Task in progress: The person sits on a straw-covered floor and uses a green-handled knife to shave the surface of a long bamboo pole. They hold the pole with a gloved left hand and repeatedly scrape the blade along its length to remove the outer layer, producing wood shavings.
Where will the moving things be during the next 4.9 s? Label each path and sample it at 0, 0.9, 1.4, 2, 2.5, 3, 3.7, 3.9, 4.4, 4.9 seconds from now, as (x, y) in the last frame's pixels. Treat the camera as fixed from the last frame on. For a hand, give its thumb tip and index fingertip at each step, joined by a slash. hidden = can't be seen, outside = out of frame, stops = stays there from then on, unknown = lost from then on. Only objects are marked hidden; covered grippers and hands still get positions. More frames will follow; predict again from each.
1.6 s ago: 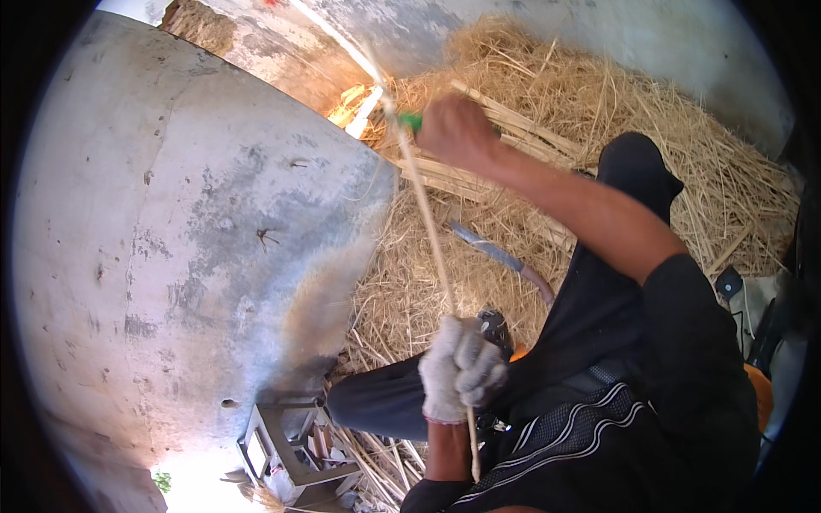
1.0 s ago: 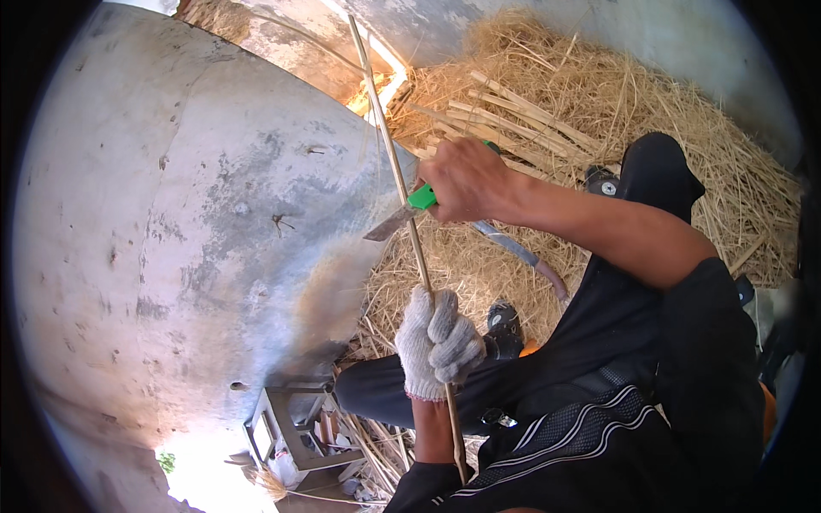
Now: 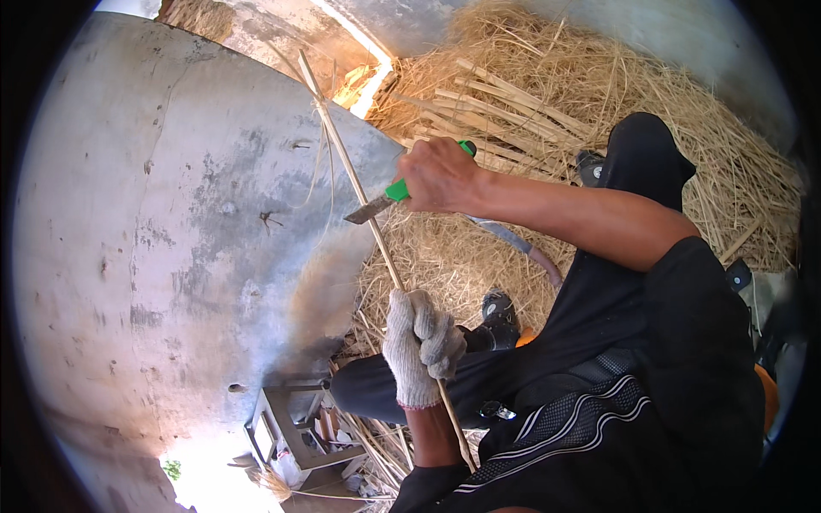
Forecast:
long bamboo strip: (387, 260) (391, 225) (370, 230) (384, 224) (414, 220) (420, 216) (376, 212) (369, 208) (376, 201) (318, 238)
green-handled knife: (402, 190) (405, 114) (411, 166) (392, 172) (399, 83) (412, 67) (410, 134) (411, 130) (409, 105) (446, 78)
left hand: (390, 295)/(418, 329) (400, 269)/(434, 267) (382, 274)/(407, 277) (384, 264)/(413, 272) (412, 256)/(441, 268) (424, 251)/(444, 260) (402, 286)/(418, 278) (403, 283)/(417, 275) (383, 294)/(417, 268) (327, 295)/(367, 287)
right hand: (411, 183)/(423, 180) (378, 135)/(412, 149) (383, 166)/(413, 175) (394, 168)/(393, 161) (404, 82)/(421, 92) (399, 97)/(424, 95) (376, 146)/(410, 167) (380, 143)/(416, 161) (360, 133)/(367, 169) (414, 108)/(457, 111)

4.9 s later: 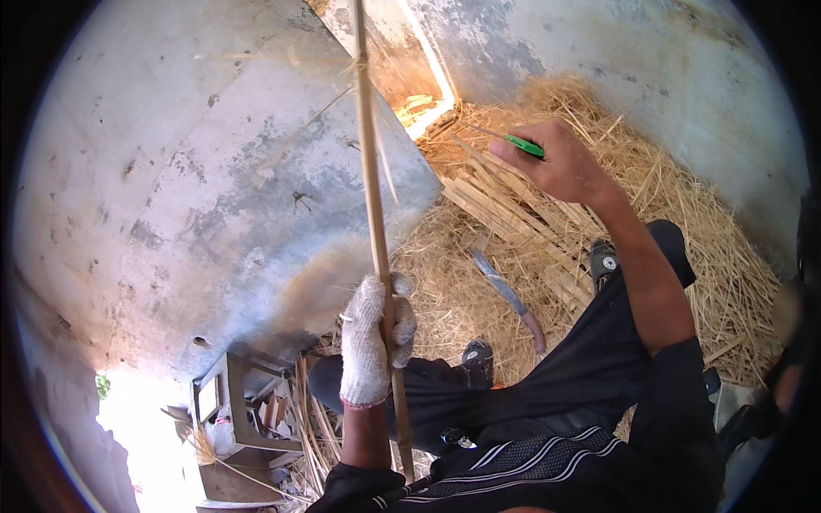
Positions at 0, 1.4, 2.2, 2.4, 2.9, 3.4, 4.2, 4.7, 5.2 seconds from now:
long bamboo strip: (377, 231) (446, 268) (441, 288) (448, 293) (419, 272) (436, 264) (458, 263) (426, 198) (429, 206)
green-handled knife: (523, 145) (468, 180) (461, 184) (467, 164) (473, 183) (482, 183) (517, 139) (477, 206) (465, 218)
left hand: (368, 280)/(400, 287) (444, 312)/(456, 318) (437, 320)/(445, 333) (454, 324)/(458, 337) (431, 311)/(434, 315) (440, 316)/(449, 321) (452, 350)/(461, 345) (428, 282)/(447, 282) (413, 250)/(428, 305)
right hand: (492, 159)/(521, 173) (472, 177)/(487, 191) (470, 186)/(480, 195) (482, 168)/(489, 171) (451, 198)/(454, 214) (444, 195)/(455, 214) (487, 138)/(491, 158) (432, 216)/(443, 234) (453, 197)/(474, 214)

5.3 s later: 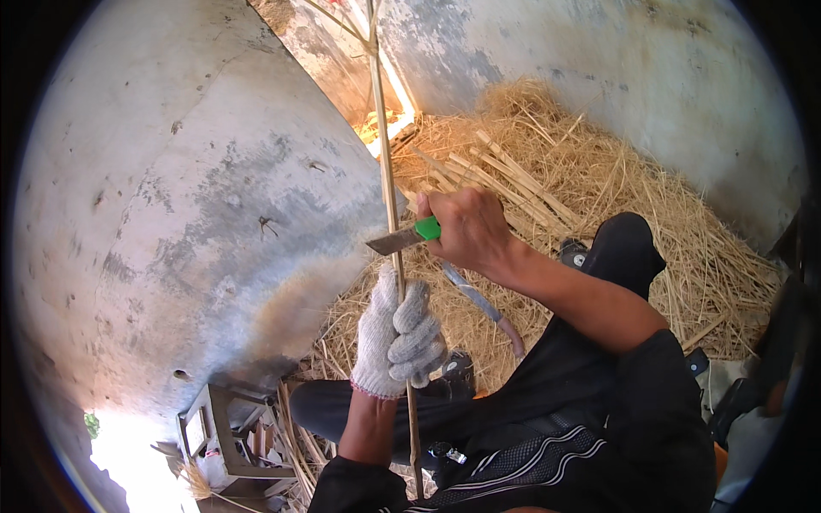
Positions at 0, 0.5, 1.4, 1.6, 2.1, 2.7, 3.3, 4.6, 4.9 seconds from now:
long bamboo strip: (394, 231) (436, 270) (436, 274) (429, 259) (393, 250) (440, 269) (397, 256) (398, 263) (402, 256)
green-handled knife: (428, 228) (461, 124) (455, 125) (464, 128) (439, 202) (461, 127) (446, 195) (429, 187) (421, 228)
left hand: (381, 267)/(398, 321) (423, 291)/(442, 336) (427, 298)/(441, 341) (420, 289)/(436, 327) (397, 279)/(413, 308) (419, 299)/(435, 346) (388, 280)/(426, 291) (405, 278)/(412, 297) (403, 277)/(415, 294)
right hand: (419, 203)/(440, 222) (462, 128)/(472, 149) (462, 131)/(474, 147) (448, 142)/(468, 163) (423, 202)/(441, 213) (449, 142)/(461, 161) (413, 195)/(433, 213) (428, 188)/(442, 204) (417, 226)/(424, 229)

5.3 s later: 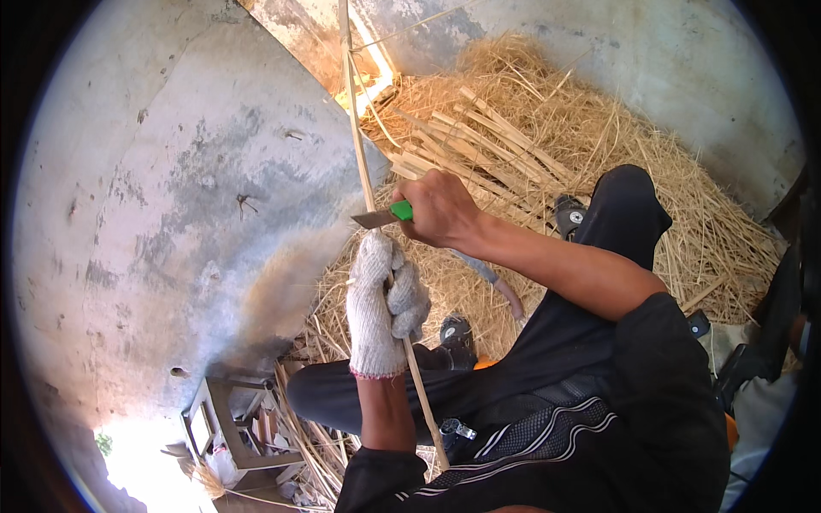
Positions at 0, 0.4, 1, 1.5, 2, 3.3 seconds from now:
long bamboo strip: (375, 224) (393, 235) (417, 224) (392, 222) (373, 225) (372, 239)
green-handled knife: (402, 210) (405, 151) (440, 104) (409, 157) (402, 234) (404, 227)
left hand: (381, 241)/(396, 260) (390, 241)/(404, 262) (427, 236)/(435, 251) (401, 233)/(415, 244) (354, 253)/(375, 298) (358, 268)/(388, 306)
right hand: (399, 200)/(410, 209) (412, 170)/(424, 176) (432, 101)/(448, 124) (377, 160)/(387, 196) (382, 225)/(400, 229) (395, 221)/(405, 226)

